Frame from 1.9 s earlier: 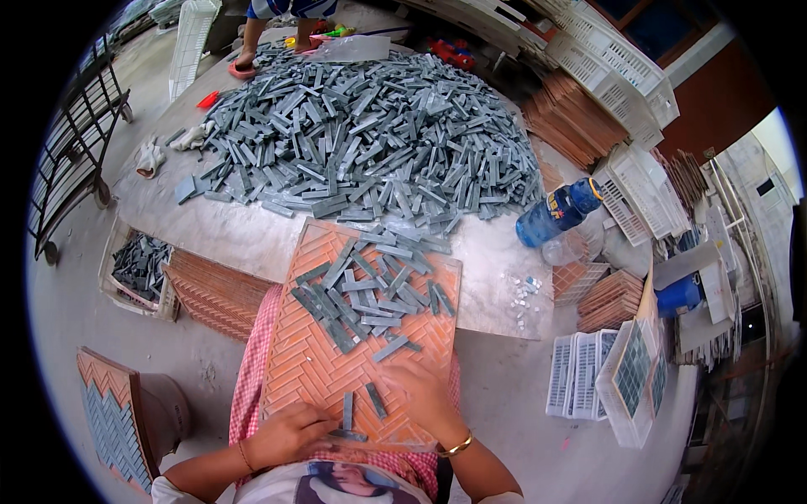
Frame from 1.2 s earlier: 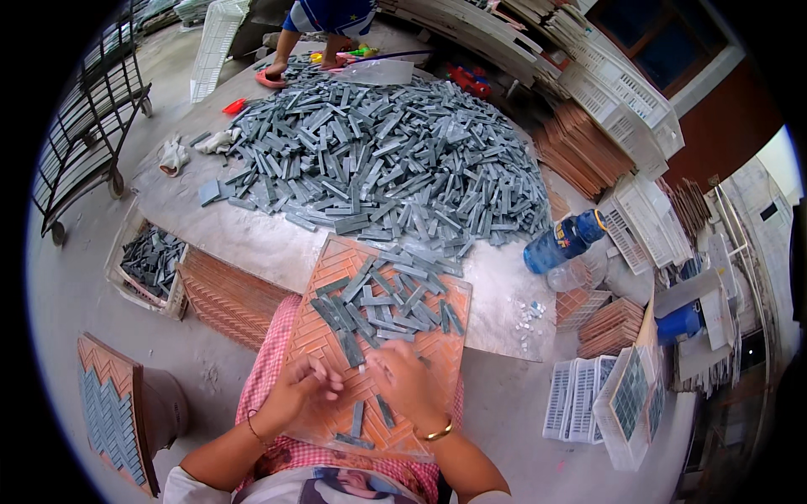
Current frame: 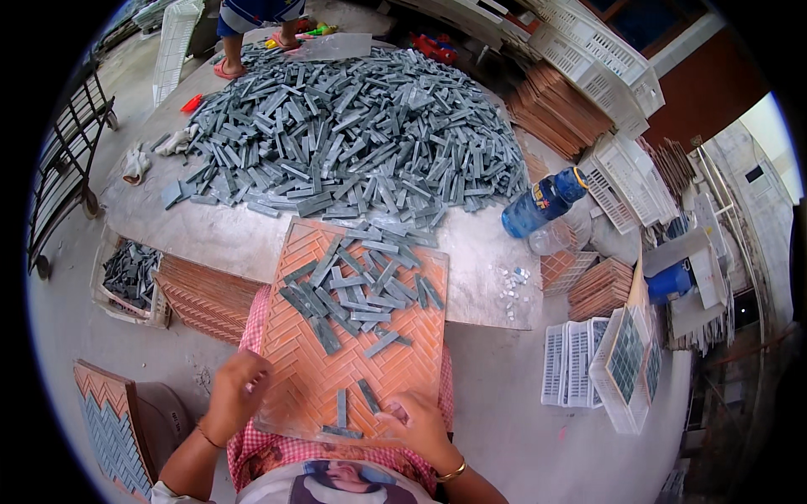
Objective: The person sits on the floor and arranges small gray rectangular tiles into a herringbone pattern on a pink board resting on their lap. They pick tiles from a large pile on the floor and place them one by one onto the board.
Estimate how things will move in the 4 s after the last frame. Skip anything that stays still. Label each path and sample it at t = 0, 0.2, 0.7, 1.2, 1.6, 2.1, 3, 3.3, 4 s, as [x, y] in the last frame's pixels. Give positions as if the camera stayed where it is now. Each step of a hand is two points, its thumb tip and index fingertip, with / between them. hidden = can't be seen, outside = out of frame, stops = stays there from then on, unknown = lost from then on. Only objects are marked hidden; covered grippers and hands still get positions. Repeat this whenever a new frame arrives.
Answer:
gray rectangular tile: [342, 408] [342, 404] [334, 386] [328, 383] [329, 386] [345, 403] [372, 408] [383, 403] [396, 393]
gray rectangular tile: [369, 396] [370, 393] [408, 394] [369, 391] [376, 391] [425, 396] stops
left hand: [263, 377]/[263, 370] [346, 418]/[332, 402] [342, 396]/[344, 381] [333, 395]/[334, 378] [328, 395]/[328, 378] [364, 412]/[368, 396] [408, 419]/[412, 405] [420, 415]/[425, 398] [428, 411]/[428, 391]
right hand: [379, 413]/[390, 400] [370, 406]/[382, 391] [423, 401]/[429, 390] [381, 400]/[387, 385] [388, 397]/[393, 385] [453, 399]/[456, 386] [458, 403]/[466, 396] [474, 396]/[478, 384] [466, 386]/[470, 374]

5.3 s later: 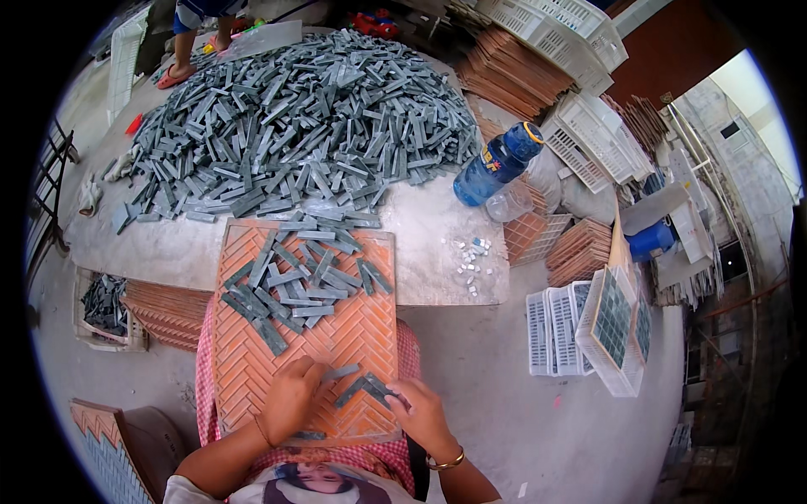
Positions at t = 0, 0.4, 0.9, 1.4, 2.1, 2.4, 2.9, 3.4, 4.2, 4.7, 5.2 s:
gray rectangular tile: [308, 435] [308, 435] [308, 435] [308, 435] [308, 435] [309, 436] [320, 419] [346, 383] stops
light gray rectangular tile: [340, 372] [342, 376] [345, 386] [342, 380] [132, 322] hidden hidden hidden hidden hidden hidden
left hand: [330, 385]/[326, 372] [335, 405]/[334, 392] [334, 403]/[339, 384] [321, 400]/[322, 381] [112, 344]/[118, 338] [142, 365]/[139, 352] [279, 445]/[277, 425] [325, 410]/[323, 385] [300, 396]/[305, 385] [270, 399]/[270, 391] [250, 387]/[250, 379]
right hand: [387, 396]/[390, 383] [388, 397]/[391, 386] [360, 377]/[354, 368] [358, 370]/[357, 357] [298, 423]/[297, 410] [289, 443]/[286, 431] [301, 431]/[296, 416] [354, 392]/[349, 377] [338, 372]/[331, 363] [319, 381]/[323, 365] [325, 363]/[336, 339]

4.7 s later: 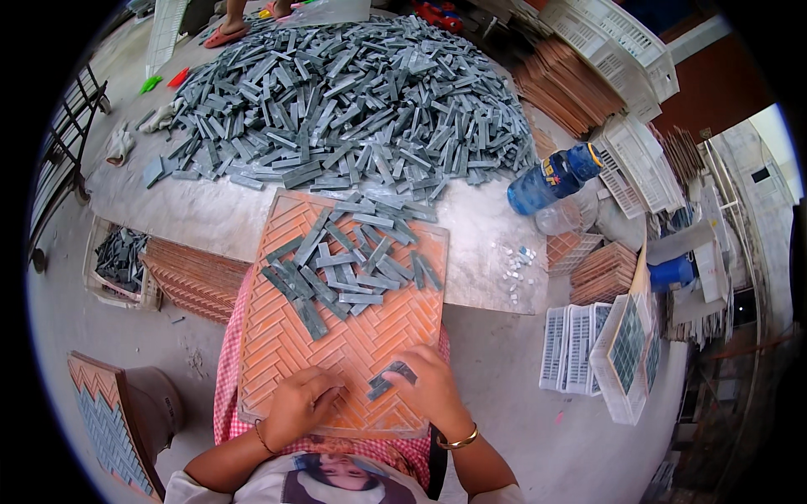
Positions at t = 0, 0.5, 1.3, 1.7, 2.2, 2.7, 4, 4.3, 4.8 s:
gray rectangular tile: hidden hidden [440, 337] [456, 356] [458, 361] [468, 372] [433, 373] hidden hidden
light gray rectangular tile: hidden hidden hidden [420, 318] [433, 355] [435, 360] [399, 364] hidden hidden
gray rectangular tile: hidden hidden hidden [388, 296] [388, 296] [388, 296] [374, 308] [347, 378] [339, 390]
left hand: [335, 390]/[337, 382] [315, 376]/[317, 368] [350, 283]/[358, 271] [399, 329]/[402, 314] [418, 374]/[419, 358] [415, 379]/[425, 357] [313, 338]/[318, 323] [285, 386]/[288, 376] [282, 410]/[285, 401]
right hand: [390, 373]/[397, 358] [404, 356]/[419, 332] [448, 346]/[448, 335] [466, 365]/[467, 354] [461, 370]/[466, 357] [467, 369]/[470, 353] [393, 321]/[393, 310] [356, 395]/[358, 383] [331, 408]/[329, 386]

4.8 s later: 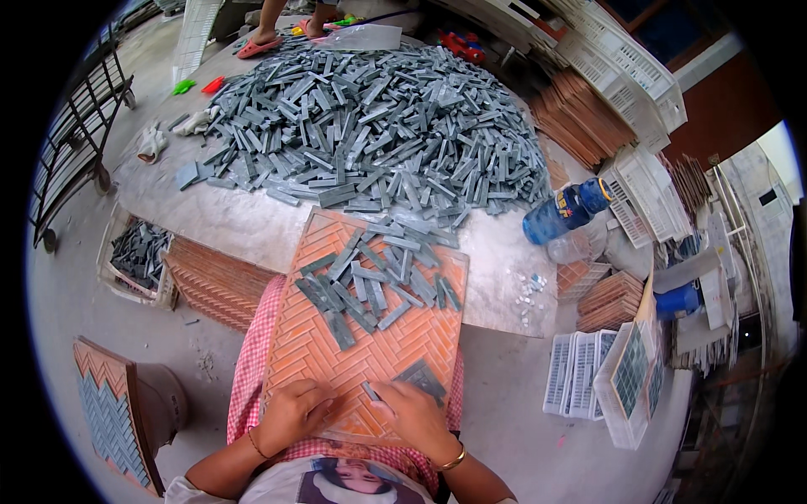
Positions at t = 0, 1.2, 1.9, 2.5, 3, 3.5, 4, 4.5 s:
gray rectangular tile: [343, 329] [343, 329] [338, 328] [371, 382] [378, 383] [374, 371] [376, 379] [378, 388]
gray rectangular tile: [337, 333] [337, 333] [337, 333] [337, 333] [337, 333] [337, 333] [335, 330] [373, 372]
left hand: [329, 403]/[332, 395] [329, 399]/[331, 391] [313, 397]/[316, 389] [303, 384]/[304, 376] [339, 403]/[341, 395] [338, 393]/[340, 385] [305, 364]/[308, 357] [313, 371]/[314, 364]
right hand: [374, 403]/[374, 382] [371, 402]/[367, 376] [329, 350]/[338, 341] [368, 393]/[374, 378] [379, 391]/[384, 377] [368, 368]/[369, 358] [338, 341]/[341, 324] [371, 377]/[372, 357]

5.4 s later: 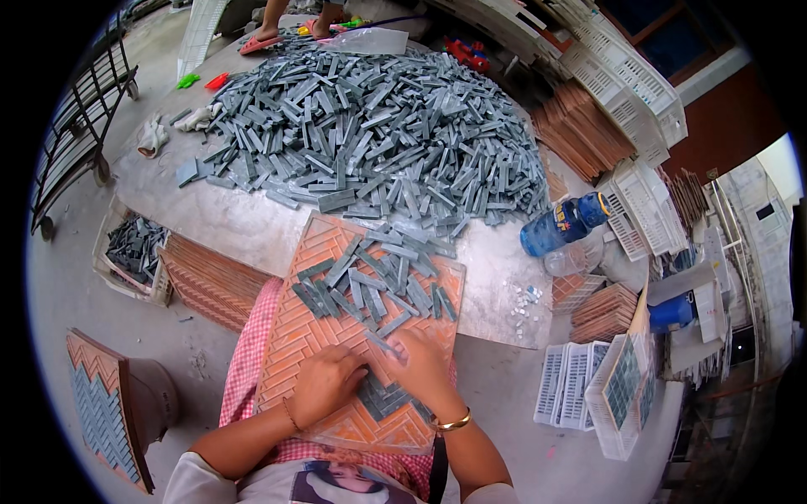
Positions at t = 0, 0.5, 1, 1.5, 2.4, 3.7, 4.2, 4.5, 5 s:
gray rectangular tile: [381, 344] [380, 360] [374, 367] [370, 361] [376, 379] stops
gray rectangular tile: hidden hidden hidden hidden hidden hidden [359, 330] [347, 319] [332, 373]
left hand: [359, 377]/[362, 365] [335, 366]/[338, 356] [316, 375]/[317, 369] [310, 373]/[313, 366] [300, 379]/[301, 373] [325, 401]/[323, 387] [340, 399]/[327, 393] [311, 389]/[308, 379] [312, 385]/[311, 373]
right hand: [388, 352]/[396, 346] [383, 373]/[388, 356] [375, 378]/[369, 351] [366, 370]/[363, 346] [363, 360]/[362, 351] [360, 371]/[358, 353] [342, 338]/[348, 324] [340, 337]/[345, 320] [340, 372]/[332, 365]

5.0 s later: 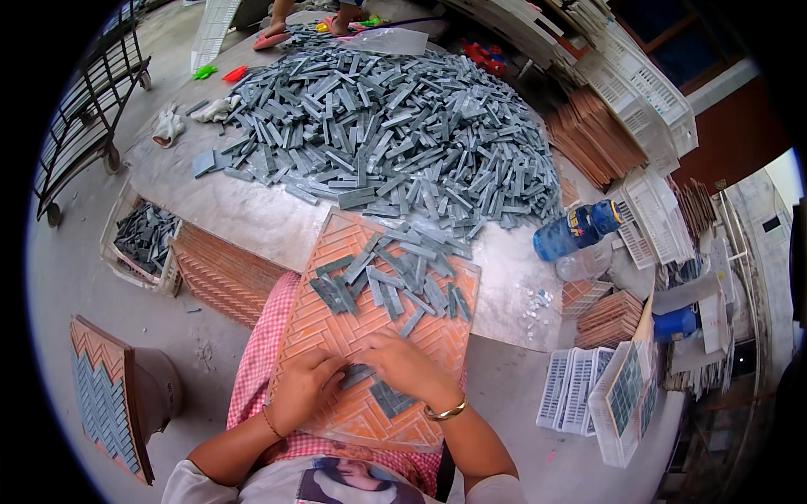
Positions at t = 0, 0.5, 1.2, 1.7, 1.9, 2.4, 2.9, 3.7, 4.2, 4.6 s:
dark gray rectangular tile: hidden hidden hidden hidden [334, 295] [351, 306] [353, 394] stops
light gray rectangular tile: [411, 323] [411, 323] [411, 323] [411, 323] [411, 323] [411, 323] [411, 323] [419, 318] [368, 348] [364, 352]
left hand: [340, 380]/[341, 368] [314, 357]/[314, 347] [325, 380]/[326, 366] [319, 396]/[317, 388] [326, 397]/[321, 388] [323, 387]/[320, 379] [337, 413]/[336, 398] [341, 414]/[344, 398] [299, 370]/[300, 363] [342, 371]/[343, 359]
right hand: [368, 367]/[361, 360] [371, 365]/[367, 353] [353, 355]/[356, 345] [326, 362]/[336, 354] [349, 327]/[356, 320] [353, 318]/[358, 305] [368, 395]/[365, 380] [414, 329]/[432, 313] [378, 355]/[372, 337] [385, 352]/[378, 339]

